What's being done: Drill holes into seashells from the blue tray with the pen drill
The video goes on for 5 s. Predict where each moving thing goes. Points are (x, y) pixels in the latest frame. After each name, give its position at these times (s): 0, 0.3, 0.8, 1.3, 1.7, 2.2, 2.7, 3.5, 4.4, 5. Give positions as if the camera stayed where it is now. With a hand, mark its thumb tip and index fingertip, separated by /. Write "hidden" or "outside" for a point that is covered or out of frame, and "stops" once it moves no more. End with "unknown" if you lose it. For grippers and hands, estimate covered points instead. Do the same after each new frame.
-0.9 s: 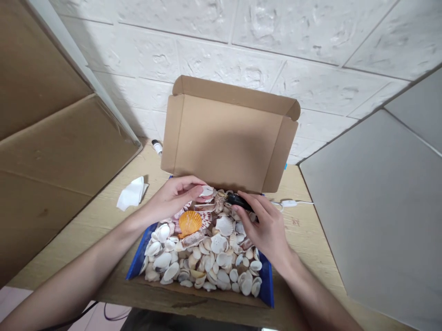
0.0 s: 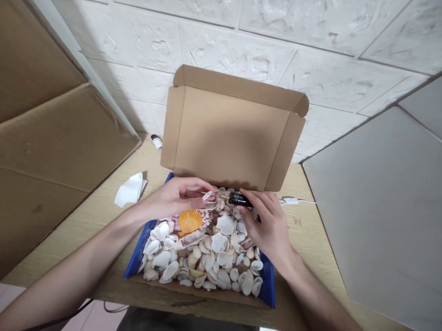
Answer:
black pen drill: (242, 200) (241, 201) (240, 203) (243, 203) (241, 203) (239, 205) (240, 202) (238, 204) (231, 208) (233, 205)
left hand: (210, 203)/(217, 193) (210, 204)/(216, 196) (209, 209)/(214, 199) (210, 210)/(215, 202) (211, 211)/(215, 202) (210, 211)/(214, 201) (211, 206)/(215, 196) (210, 211)/(214, 202) (213, 215)/(217, 205) (210, 214)/(223, 192)
right hand: (242, 205)/(238, 190) (241, 205)/(237, 191) (238, 208)/(236, 195) (247, 205)/(240, 193) (241, 207)/(238, 195) (237, 209)/(236, 197) (237, 207)/(237, 193) (235, 210)/(237, 196) (232, 216)/(230, 199) (233, 213)/(233, 194)

